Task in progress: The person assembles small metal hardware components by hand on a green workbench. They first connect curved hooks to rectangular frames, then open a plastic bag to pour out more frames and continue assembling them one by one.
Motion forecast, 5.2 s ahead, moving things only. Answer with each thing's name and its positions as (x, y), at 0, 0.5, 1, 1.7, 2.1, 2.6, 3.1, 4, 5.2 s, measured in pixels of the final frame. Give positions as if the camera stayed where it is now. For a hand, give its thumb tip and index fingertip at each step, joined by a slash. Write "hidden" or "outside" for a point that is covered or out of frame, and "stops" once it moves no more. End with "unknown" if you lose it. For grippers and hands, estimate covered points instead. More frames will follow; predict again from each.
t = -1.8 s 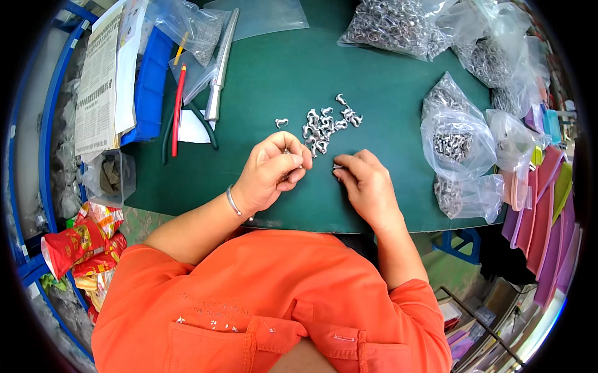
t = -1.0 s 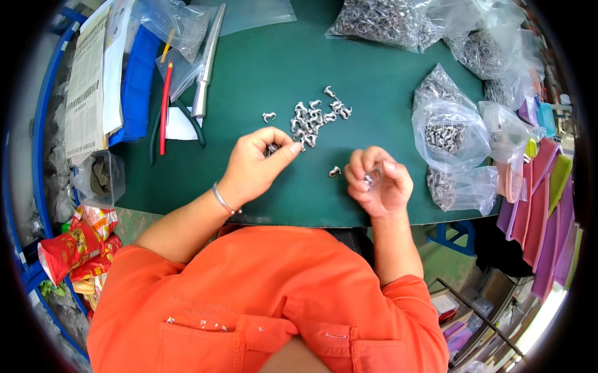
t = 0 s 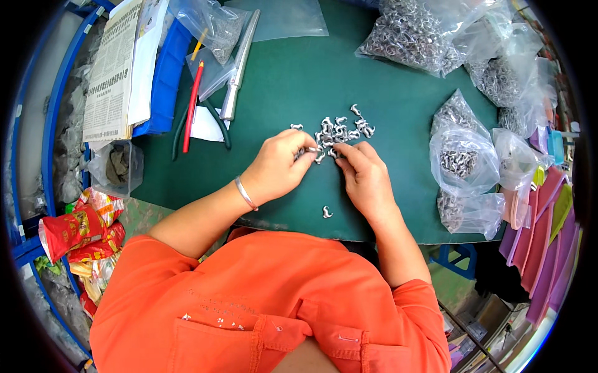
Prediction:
handful of curved metal hooks: (301, 153) (301, 160) (301, 167) (309, 170) (300, 158) (303, 158) (303, 162) (308, 168) (304, 173)
small handful of curved metal hooks: hidden hidden hidden (372, 185) (371, 176) (370, 168) (371, 171) (373, 178) (352, 162)
left hand: (312, 152)/(312, 149) (319, 165)/(315, 155) (314, 171)/(315, 165) (323, 175)/(326, 169) (318, 163)/(317, 160) (323, 161)/(325, 162) (324, 167)/(324, 164) (324, 178)/(328, 168) (325, 180)/(326, 176)
right hand: (340, 161)/(340, 149) (342, 164)/(346, 157) (351, 166)/(353, 160) (353, 187)/(355, 178) (324, 221)/(331, 212) (354, 161)/(355, 153) (355, 164)/(358, 160) (352, 178)/(355, 171) (339, 160)/(345, 155)

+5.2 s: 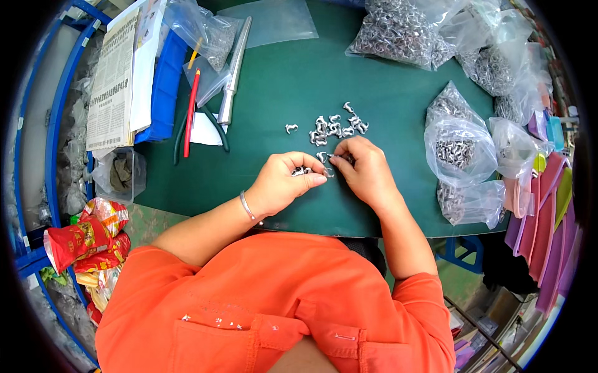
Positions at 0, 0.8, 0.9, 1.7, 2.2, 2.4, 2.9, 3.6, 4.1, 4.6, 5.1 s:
handful of curved metal hooks: (301, 172) (274, 167) (268, 163) (291, 161) (306, 160) hidden hidden hidden hidden hidden hidden
small handful of curved metal hooks: (349, 159) (369, 163) (361, 162) (350, 169) (339, 182) hidden hidden hidden hidden hidden hidden
bunch of curved metal hooks: (333, 129) (333, 129) (333, 129) (333, 129) (333, 129) (333, 129) (343, 128) (337, 167) stops
left hand: (323, 178)/(323, 174) (282, 144)/(287, 154) (281, 138)/(285, 147) (312, 144)/(315, 150) (328, 167)/(325, 165) (349, 186)/(348, 181) (322, 145)/(326, 134) (324, 153)/(329, 144) (342, 171)/(344, 167) (332, 173)/(333, 161) (337, 184)/(338, 176)
right hand: (336, 158)/(340, 153) (343, 163)/(344, 159) (337, 162)/(339, 157) (356, 165)/(349, 159) (345, 149)/(326, 161) (344, 144)/(326, 150) (473, 132)/(476, 127) (366, 160)/(368, 155) (359, 175)/(363, 167) (360, 176)/(360, 167) (356, 182)/(364, 167)

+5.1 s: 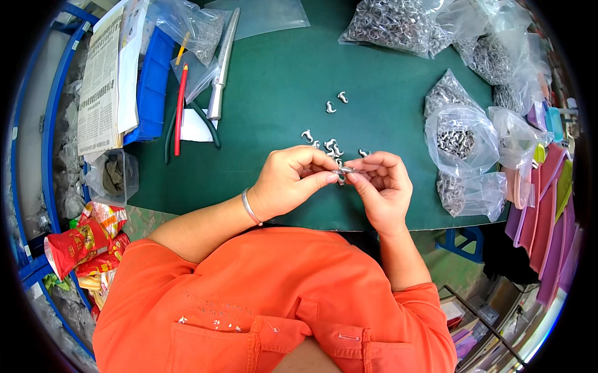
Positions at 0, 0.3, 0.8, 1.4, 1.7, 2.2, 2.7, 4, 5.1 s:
bunch of curved metal hooks: (334, 154) (334, 154) (311, 168) (301, 165) (299, 167) (292, 159) (285, 151) (287, 154) (290, 158)
left hand: (333, 177)/(334, 169) (324, 168)/(324, 160) (328, 178)/(327, 168) (323, 171)/(321, 164) (320, 172)/(321, 159) (319, 152)/(321, 158) (314, 154)/(316, 144) (317, 157)/(315, 147) (315, 169)/(313, 155)
right hand: (354, 175)/(362, 159) (370, 161)/(371, 152) (341, 175)/(344, 167) (343, 162)/(345, 155) (340, 160)/(340, 152) (337, 153)/(338, 147) (337, 112)/(336, 106) (322, 156)/(320, 144) (344, 160)/(342, 150)

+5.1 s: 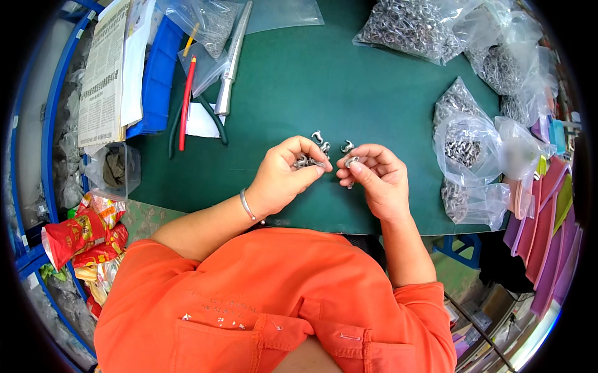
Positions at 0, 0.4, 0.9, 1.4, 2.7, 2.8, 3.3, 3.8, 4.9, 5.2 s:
bunch of curved metal hooks: (303, 161) (304, 164) (308, 164) hidden (308, 167) stops
left hand: (323, 171)/(322, 157) (328, 175)/(326, 162) (334, 170)/(330, 159) (329, 168)/(323, 172) (331, 177)/(331, 168) (331, 178)/(331, 170) (332, 175)/(329, 175) (336, 177)/(334, 168) stops
right hand: (353, 164)/(351, 153) (354, 158)/(353, 151) (344, 168)/(342, 161) (340, 175)/(346, 170) (361, 166)/(362, 155) (361, 167)/(363, 154) (351, 174)/(356, 163) (350, 184)/(353, 168) (356, 172)/(362, 154) (363, 158)/(362, 150)

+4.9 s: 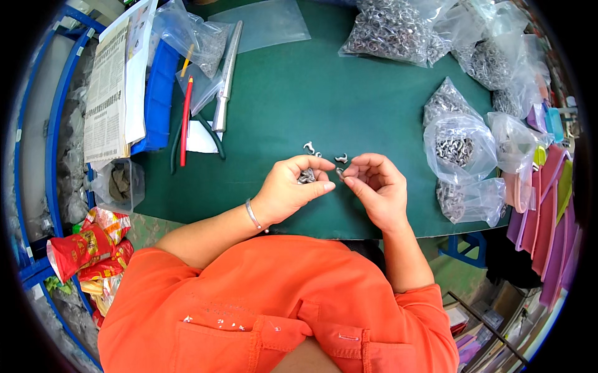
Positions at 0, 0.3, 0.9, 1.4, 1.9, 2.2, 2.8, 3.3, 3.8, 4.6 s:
bunch of curved metal hooks: (306, 176) (303, 178) (281, 169) (275, 153) (312, 176) (456, 157) hidden hidden hidden hidden
left hand: (330, 183)/(330, 174) (328, 184)/(327, 174) (288, 144)/(291, 151) (273, 124)/(280, 129) (318, 173)/(321, 165) (298, 156)/(301, 150) (309, 156)/(315, 141) (328, 182)/(332, 175) (318, 165)/(318, 157) (331, 165)/(330, 161)
right hand: (348, 179)/(353, 161) (354, 165)/(353, 157) (363, 160)/(354, 159) outside (319, 141)/(304, 144) (469, 141)/(458, 141) (357, 174)/(363, 164) (355, 191)/(362, 182) (349, 166)/(357, 158) (344, 169)/(350, 163)

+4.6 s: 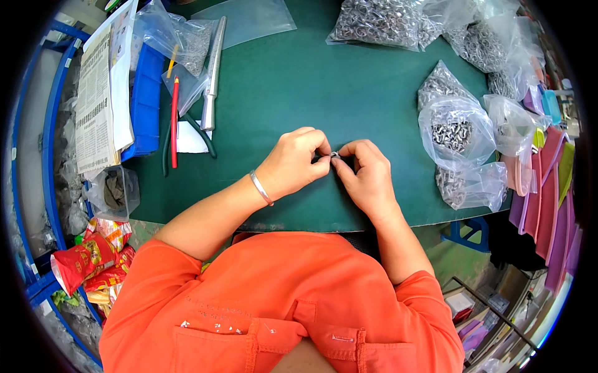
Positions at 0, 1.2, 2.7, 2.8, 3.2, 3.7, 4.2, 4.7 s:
large clear bag of metal hooks: (451, 126) (451, 126) (436, 35) (409, 20) (207, 35) (215, 39) stops
small clear bag for rectangular metal frames: (468, 186) (468, 186) (468, 186) (468, 186) (468, 186) (462, 187) (346, 138) (348, 116)
bunch of rectangular metal frames: (449, 186) (449, 186) (449, 186) (449, 186) (450, 186) (450, 185) (337, 160) (351, 135)
left hand: (326, 156)/(324, 152) (324, 172)/(326, 167) unknown
right hand: (339, 160)/(345, 154) (369, 150)/(344, 140) unknown

